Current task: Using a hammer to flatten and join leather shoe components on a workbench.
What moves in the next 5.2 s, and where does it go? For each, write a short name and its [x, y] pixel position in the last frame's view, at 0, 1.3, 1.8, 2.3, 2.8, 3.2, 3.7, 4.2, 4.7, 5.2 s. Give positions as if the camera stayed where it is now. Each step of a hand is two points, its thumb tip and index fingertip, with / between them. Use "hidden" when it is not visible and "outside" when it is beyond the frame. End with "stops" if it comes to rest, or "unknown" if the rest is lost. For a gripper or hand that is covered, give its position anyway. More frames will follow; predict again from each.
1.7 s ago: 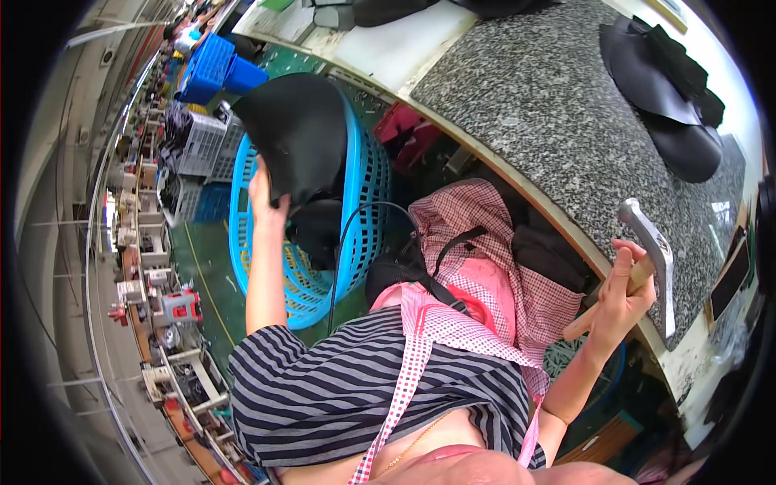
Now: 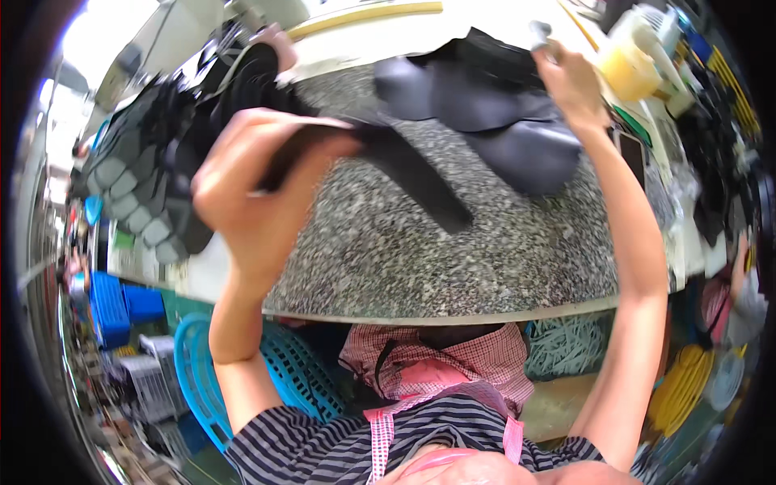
metal hammer with wooden handle: [548, 51] [555, 298] [578, 260] [548, 260] [569, 256] [522, 282] [534, 258] [518, 283] [539, 284] [526, 292]
black leather shoe upper: [370, 152] [488, 294] [495, 293] [492, 290] [495, 289] [481, 292] [482, 291] [479, 292] [476, 290] [470, 290]
left hand: [339, 143]/[330, 124] [486, 262]/[486, 246] [488, 264]/[487, 247] [473, 274]/[473, 251] [474, 275]/[474, 255] [466, 280]/[465, 261] [459, 284]/[455, 270] [458, 286]/[454, 271] [459, 285]/[455, 272] [449, 287]/[447, 274]
right hand: [536, 47]/[547, 56] [548, 312]/[543, 300] [557, 273]/[545, 254] [538, 273]/[535, 267] [550, 273]/[540, 246] [521, 296]/[514, 276] [526, 273]/[523, 261] [512, 298]/[507, 283] [523, 306]/[516, 286] [515, 302]/[521, 291]

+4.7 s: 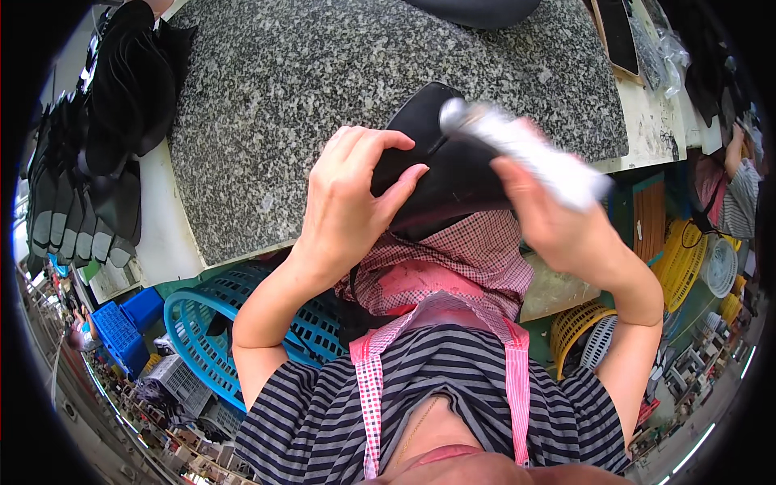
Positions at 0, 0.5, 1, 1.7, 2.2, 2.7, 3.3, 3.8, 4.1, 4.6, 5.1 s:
metal hammer with wooden handle: [524, 148] [508, 160] [482, 174] [493, 167] [490, 172] [490, 162] [470, 171] [509, 144] [510, 137] [505, 126] [477, 153]
black leather shoe upper: [439, 167] [430, 169] [432, 170] [425, 172] [418, 171] [418, 169] [423, 173] [471, 147] stops
left hand: [414, 166]/[403, 149] [401, 170]/[392, 155] [406, 169]/[391, 147] [385, 170]/[386, 162] [384, 170]/[382, 149] [380, 166]/[384, 149] [393, 164]/[387, 151] [414, 158]/[414, 144] [411, 149]/[408, 134] [408, 158]/[402, 139] [411, 159]/[406, 140]
right hand: [506, 181]/[491, 154] [494, 176]/[499, 160] [489, 189]/[467, 163] [480, 185]/[478, 167] [482, 188]/[479, 167] [475, 177]/[467, 145] [479, 196]/[466, 161] [493, 162]/[496, 155] [495, 151]/[490, 143] [495, 150]/[488, 132] [470, 164]/[468, 148]

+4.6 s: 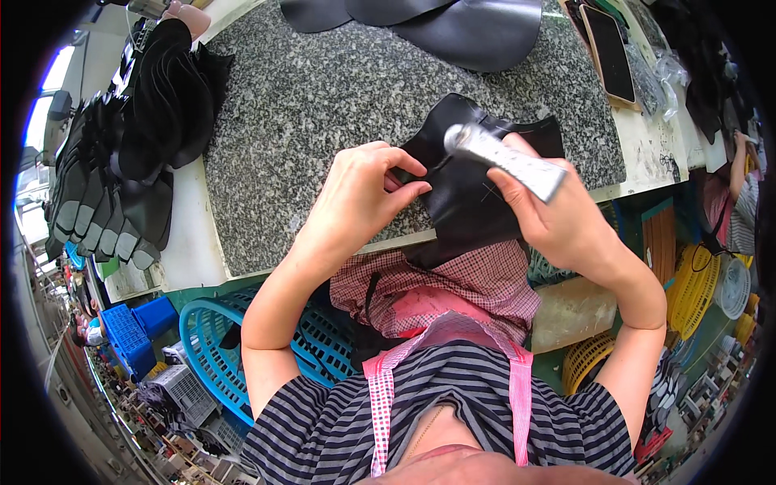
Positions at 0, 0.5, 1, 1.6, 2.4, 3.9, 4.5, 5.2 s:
metal hammer with wooden handle: [506, 159] [482, 185] [515, 167] [507, 205] [499, 221] [483, 185] [456, 185] [518, 153]
left hand: [422, 189]/[417, 171] [424, 189]/[420, 172] [417, 190]/[409, 168] [421, 188]/[411, 165] [422, 192]/[411, 158] [421, 191]/[416, 155] [420, 192]/[408, 149] [459, 188]/[453, 107]
right hand: [496, 181]/[491, 165] [475, 194]/[474, 180] [496, 184]/[495, 167] [491, 218]/[493, 205] [492, 233]/[497, 223] [488, 205]/[478, 183] [464, 205]/[467, 188] [507, 175]/[486, 159]

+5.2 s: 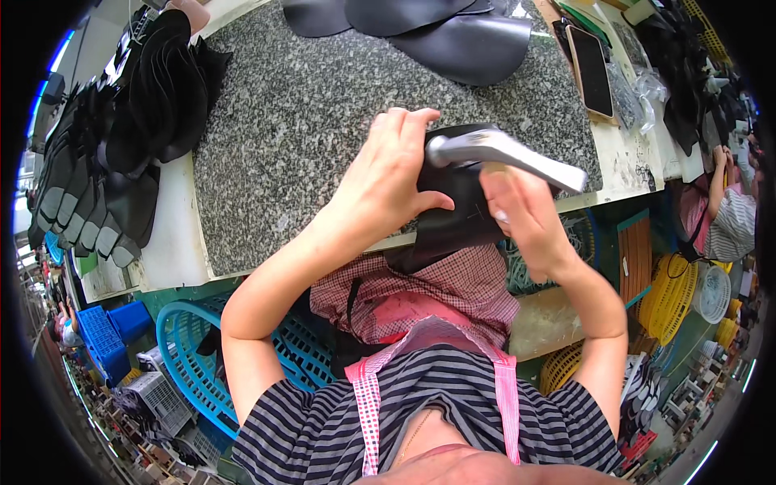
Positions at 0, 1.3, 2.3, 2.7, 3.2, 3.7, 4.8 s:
metal hammer with wooden handle: [500, 158] [464, 196] [533, 137] [523, 72] [512, 59] [522, 47] [515, 51]
black leather shoe upper: [458, 194] [393, 241] hidden hidden hidden hidden hidden
black leather shoe upper: [406, 12] [406, 12] [406, 12] [406, 12] outside hidden [345, 217]
left hand: [442, 192]/[440, 114] [346, 222]/[368, 226] [200, 271]/[160, 267] [412, 47]/[389, 6] outside unknown
right hand: [489, 177]/[469, 163] [430, 205]/[453, 209] [517, 109]/[504, 119] [505, 47]/[503, 70] [494, 41]/[498, 50] [506, 43]/[502, 42] [500, 34]/[501, 45]

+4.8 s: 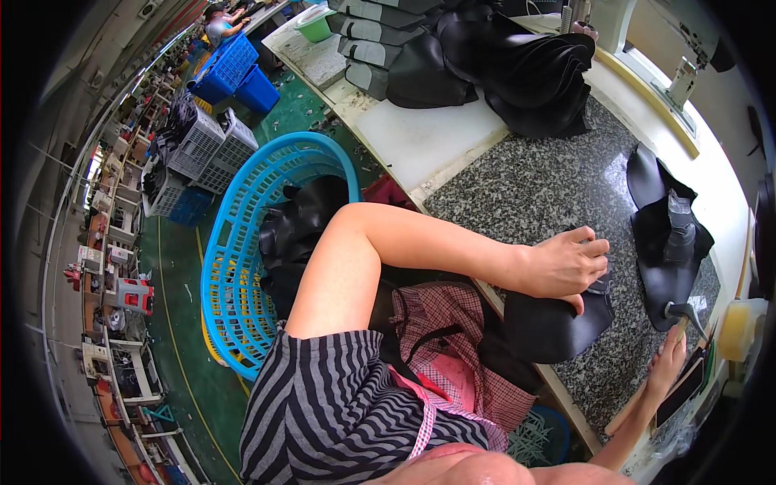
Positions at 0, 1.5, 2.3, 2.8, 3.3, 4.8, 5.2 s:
metal hammer with wooden handle: [669, 346] [596, 422] [603, 403] [622, 396] [653, 460] [606, 396] [606, 391]
black leather shoe upper: [558, 318] [577, 385] [580, 383] [577, 384] [582, 385] [582, 381] [579, 374]
left hand: [579, 307]/[603, 266] [587, 367]/[598, 356] [581, 361]/[598, 347] [572, 362]/[587, 347] [575, 358]/[591, 345] [583, 362]/[594, 351] [571, 355]/[584, 342]
right hand: [677, 329]/[669, 334] [588, 422]/[590, 409] [594, 408]/[598, 399] [612, 401]/[619, 382] [651, 483]/[640, 458] [598, 399]/[600, 389] [598, 394]/[598, 384]

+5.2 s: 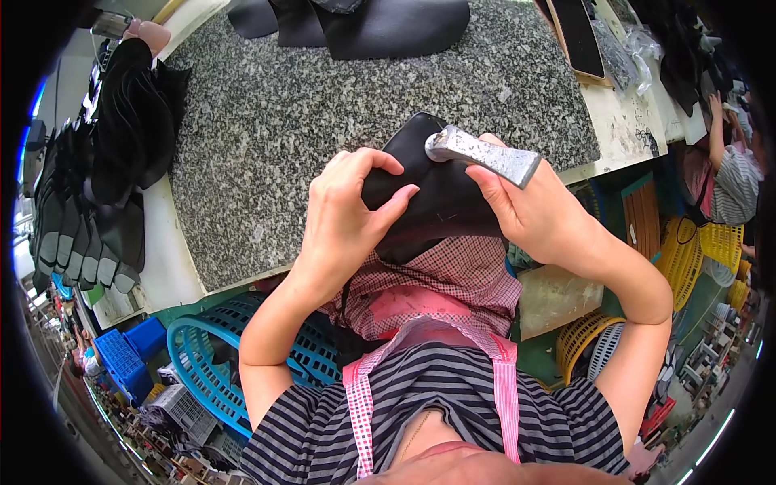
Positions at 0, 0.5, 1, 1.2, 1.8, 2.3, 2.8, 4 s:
metal hammer with wooden handle: [483, 154] [516, 133] [474, 177] [477, 161] [476, 194] [475, 196] [488, 191] [500, 146]
black leather shoe upper: [430, 192] [440, 194] [424, 198] [428, 199] [417, 198] [411, 197] [415, 194] [460, 170]
left hand: [404, 188]/[391, 167] [407, 188]/[397, 174] [399, 198]/[393, 183] [396, 203]/[392, 188] [391, 196]/[389, 183] [381, 196]/[381, 180] [386, 194]/[383, 173] [419, 178]/[416, 160]
right hand: [475, 174]/[467, 160] [496, 156]/[485, 141] [472, 200]/[462, 178] [481, 188]/[469, 171] [464, 205]/[462, 176] [462, 207]/[461, 167] [475, 206]/[464, 183] [488, 161]/[474, 141]

